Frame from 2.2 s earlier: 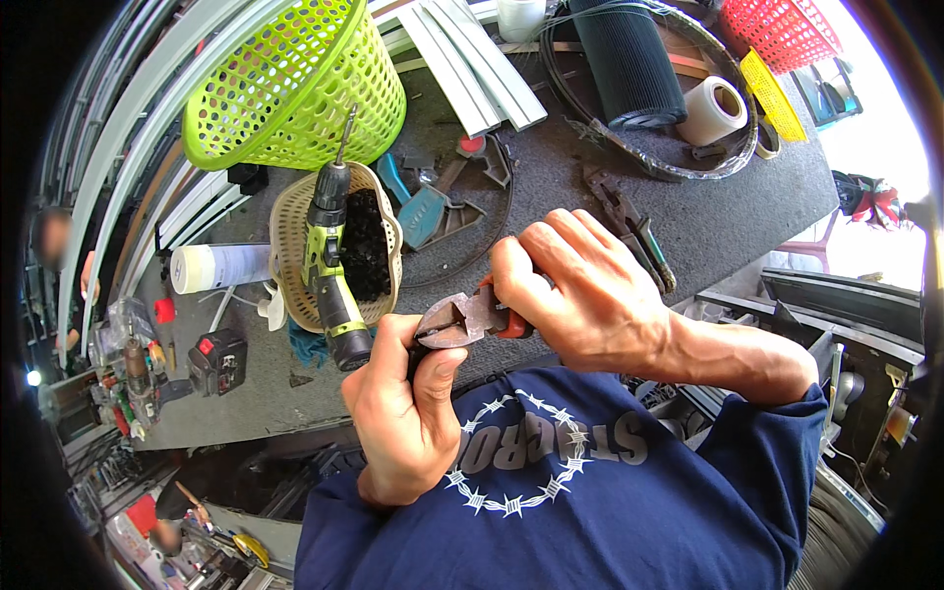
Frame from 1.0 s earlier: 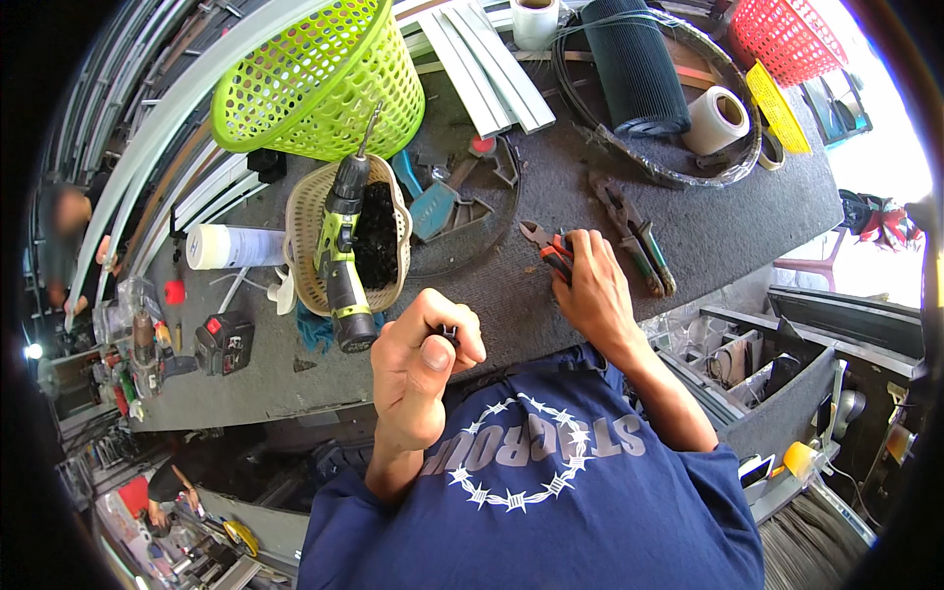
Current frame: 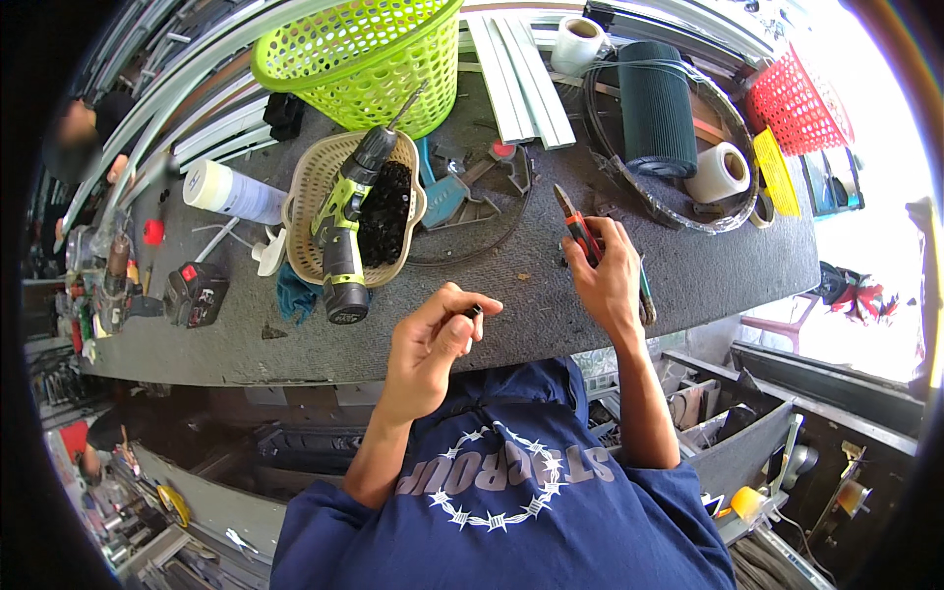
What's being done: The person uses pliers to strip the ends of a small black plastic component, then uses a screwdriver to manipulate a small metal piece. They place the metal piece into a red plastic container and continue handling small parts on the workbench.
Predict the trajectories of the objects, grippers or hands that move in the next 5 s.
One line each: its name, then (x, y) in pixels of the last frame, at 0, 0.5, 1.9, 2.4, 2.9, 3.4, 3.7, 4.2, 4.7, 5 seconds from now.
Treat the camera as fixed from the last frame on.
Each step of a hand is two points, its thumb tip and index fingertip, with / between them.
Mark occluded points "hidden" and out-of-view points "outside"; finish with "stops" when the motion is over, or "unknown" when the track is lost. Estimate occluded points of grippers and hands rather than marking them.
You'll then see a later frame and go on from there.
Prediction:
orange-handled cutting pliers: (580, 230) (575, 251) (575, 251) (575, 251) (575, 251) hidden hidden hidden hidden hidden
small black plastic component: (472, 313) (458, 333) (305, 422) (285, 464) (215, 451) (150, 395) (124, 367) (97, 352) stops
wooden-handled awl-like screwdriver: (147, 277) (147, 277) (147, 277) (147, 277) (147, 277) (149, 282) (146, 303) (87, 359) stops
left hand: (473, 320)/(493, 309) (475, 342)/(462, 314) (299, 422)/(318, 434) (285, 470)/(298, 471) (214, 451)/(221, 449) (147, 395)/(153, 394) (122, 368)/(129, 367) (95, 353)/(100, 346) stops
right hand: (569, 242)/(584, 228) (504, 287)/(527, 290) (298, 418)/(312, 418) (286, 466)/(295, 455) (209, 448)/(220, 441) (151, 280)/(170, 279) (147, 287)/(156, 289) (98, 366)/(96, 356) (97, 368)/(96, 357) (96, 374)/(94, 362)

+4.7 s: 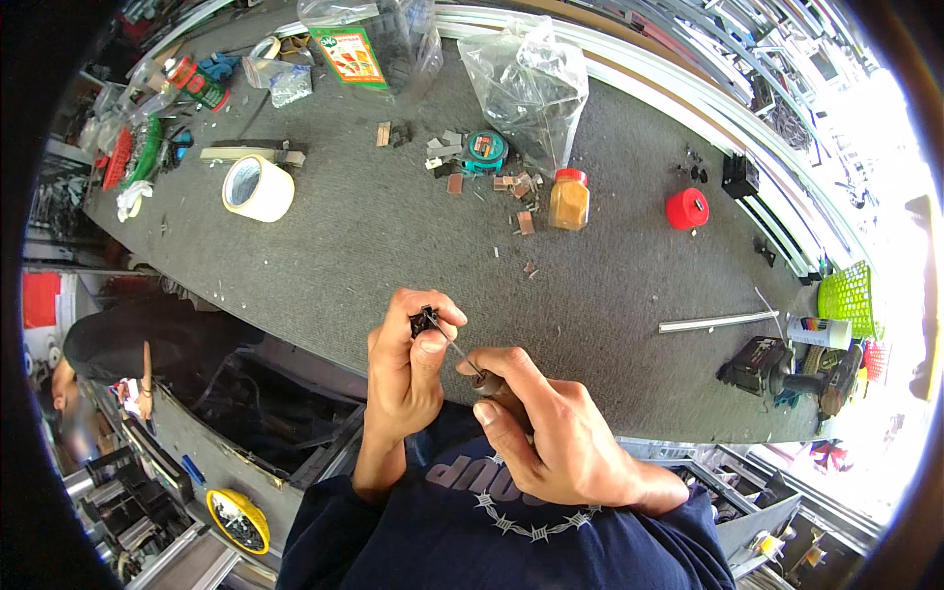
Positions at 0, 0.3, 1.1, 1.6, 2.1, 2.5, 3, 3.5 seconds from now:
small black plastic component: (425, 320) (420, 326) (396, 340) (395, 343) (398, 344) (400, 332) (408, 306) (412, 294)
wooden-handled awl-like screwdriver: (494, 388) (483, 403) (462, 427) (469, 422) (491, 412) (481, 406) (472, 377) (462, 354)
left hand: (435, 335)/(449, 311) (426, 340)/(444, 315) (392, 363)/(419, 320) (393, 358)/(414, 328) (406, 347)/(413, 326) (407, 328)/(416, 319) (410, 309)/(417, 312) (417, 306)/(417, 302)
right hand: (486, 409)/(473, 366) (465, 428)/(473, 388) (446, 455)/(446, 410) (454, 442)/(440, 414) (475, 436)/(457, 404) (460, 424)/(456, 382) (451, 386)/(453, 363) (448, 363)/(451, 336)

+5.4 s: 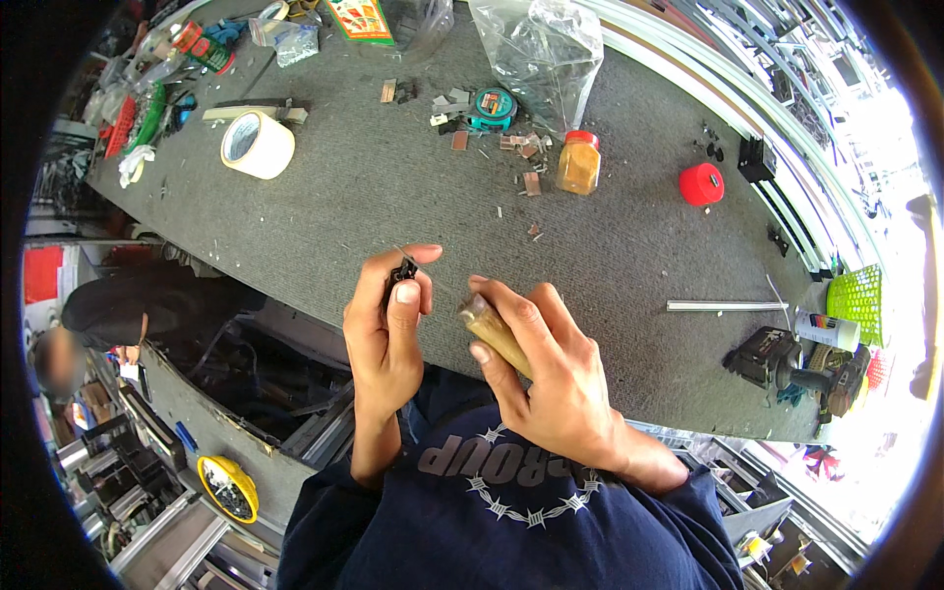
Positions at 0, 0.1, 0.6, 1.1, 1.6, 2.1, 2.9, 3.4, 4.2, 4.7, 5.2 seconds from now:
small black plastic component: (401, 274) (392, 276) (393, 284) (420, 327) (423, 341) (431, 353) (417, 344) (423, 344) (445, 283) (465, 281) (464, 277)
wooden-handled awl-like screwdriver: (491, 330) (487, 335) (511, 343) (586, 301) (588, 301) (587, 307) (570, 322) (581, 317) (653, 256) (609, 170) (573, 156)
left hand: (408, 276)/(428, 252) (398, 279)/(416, 254) (395, 289)/(413, 266) (436, 331)/(463, 303) (437, 345)/(469, 320) (447, 367)/(470, 350) (436, 351)/(466, 328) (454, 359)/(473, 335) (458, 284)/(456, 274) (480, 281)/(476, 267) (478, 279)/(470, 255)
right hand: (489, 348)/(484, 284) (486, 353)/(483, 290) (506, 357)/(513, 313) (579, 314)/(586, 282) (580, 314)/(583, 282) (587, 329)/(580, 294) (580, 334)/(566, 324) (588, 332)/(575, 325) (648, 252)/(665, 239) (592, 175)/(617, 158) (562, 159)/(579, 151)

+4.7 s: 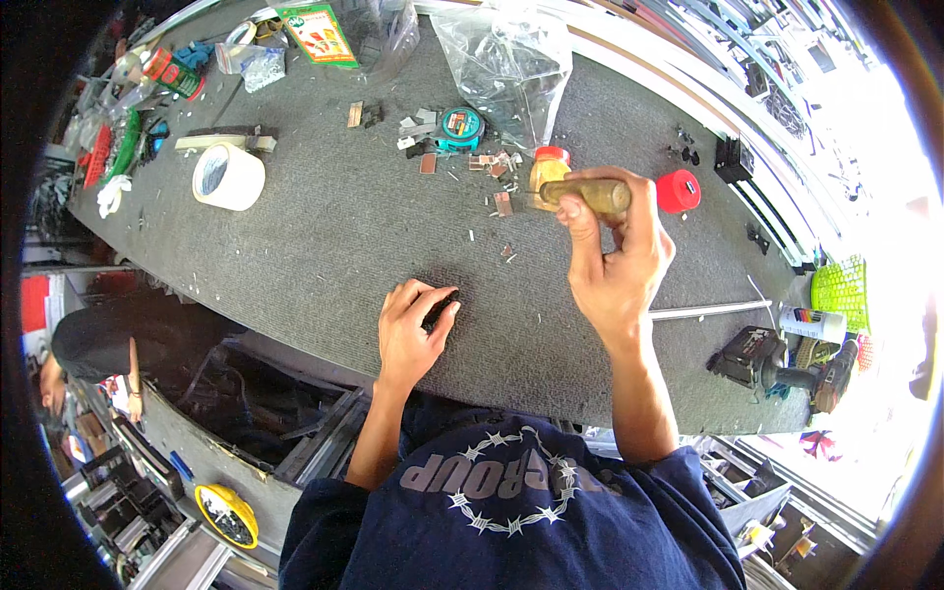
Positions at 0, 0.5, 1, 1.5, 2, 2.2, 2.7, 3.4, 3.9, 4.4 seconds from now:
wooden-handled awl-like screwdriver: (578, 193) (543, 175) (587, 253) (569, 376) (550, 420) (550, 419) (504, 390) (495, 360) (478, 369) (458, 371)
small shiny metal piece: hidden hidden (474, 249) (447, 299) (428, 312) (423, 314) (411, 290) (388, 292) (378, 316) (415, 322)
left hand: (456, 305)/(451, 292) (454, 303)/(444, 280) (438, 259)/(440, 236) (439, 295)/(434, 270) (416, 301)/(415, 282) (414, 306)/(413, 285) (394, 295)/(391, 273) (375, 305)/(357, 294) (364, 329)/(352, 329) (396, 329)/(383, 332)
right hand: (561, 199)/(586, 180) (532, 178)/(549, 169) (592, 261)/(604, 223) (538, 414)/(594, 350) (526, 449)/(575, 396) (525, 449)/(574, 401) (477, 425)/(530, 380) (505, 382)/(527, 362) (473, 393)/(505, 358) (491, 363)/(454, 381)

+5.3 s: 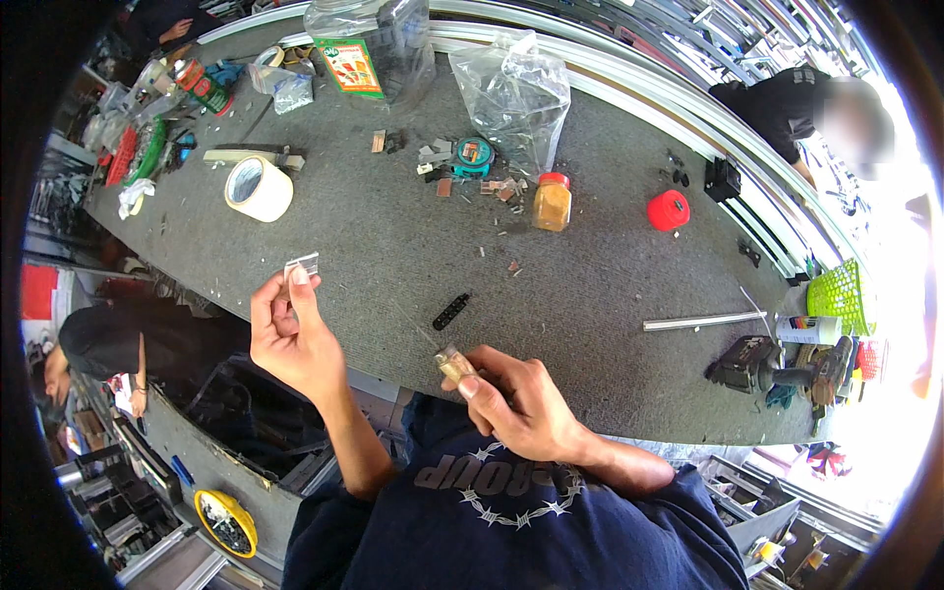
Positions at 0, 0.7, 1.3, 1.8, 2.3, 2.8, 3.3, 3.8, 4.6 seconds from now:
wooden-handled awl-like screwdriver: (457, 367) (453, 366) (469, 385) (470, 388) (466, 378) (490, 375) (507, 373) (522, 374) (539, 354)
small shiny metal piece: (302, 267) (384, 293) (390, 295) (392, 294) (410, 288) (424, 298) (452, 301) (475, 299) (462, 305)
left hand: (306, 272)/(301, 273) (374, 297)/(371, 296) (385, 307)/(377, 297) (386, 310)/(377, 300) (401, 300)/(396, 292) (409, 291)/(413, 286) (439, 294)/(442, 288) (470, 302)/(473, 289) (462, 306)/(466, 299)
right hand: (461, 372)/(455, 381) (463, 368)/(445, 379) (484, 358)/(442, 404) (485, 351)/(436, 407) (475, 344)/(427, 377) (499, 343)/(458, 382) (514, 344)/(478, 379) (526, 345)/(493, 376) (557, 347)/(527, 329)

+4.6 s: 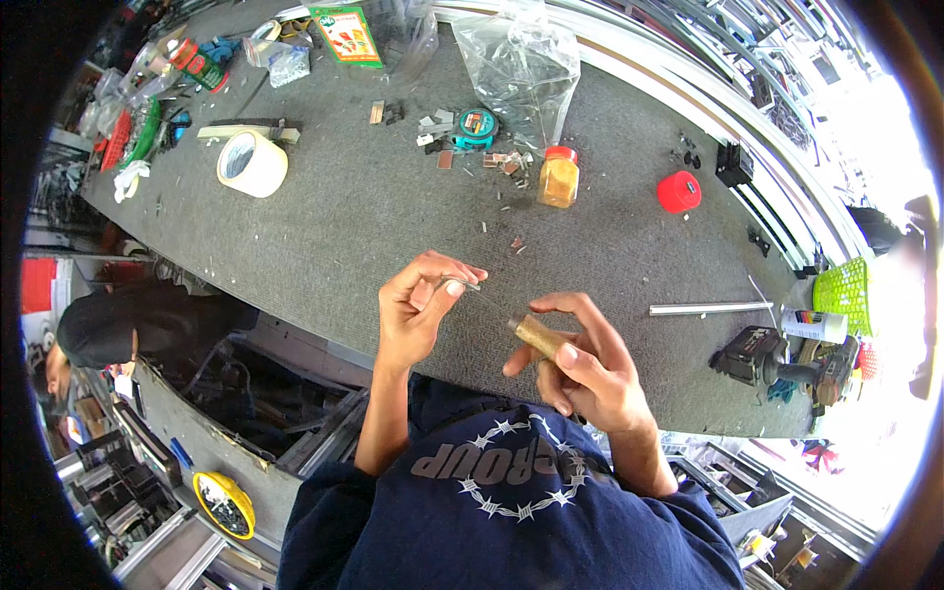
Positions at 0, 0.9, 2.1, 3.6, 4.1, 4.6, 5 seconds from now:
wooden-handled awl-like screwdriver: (543, 339) (571, 379) (558, 343) (495, 329) (496, 332) (474, 342) (478, 314)
small shiny metal piece: (462, 283) (438, 326) hidden (410, 305) (415, 306) (437, 302) (452, 291)
left hand: (461, 284)/(466, 277) (431, 328)/(437, 319) (448, 339)/(447, 330) (416, 328)/(415, 305) (423, 324)/(421, 307) (431, 308)/(441, 306) (452, 303)/(450, 296)
right hand: (562, 333)/(530, 312) (556, 404)/(570, 359) (546, 352)/(554, 322) (502, 333)/(491, 316) (512, 321)/(490, 328) (467, 354)/(479, 351) (469, 324)/(482, 334)

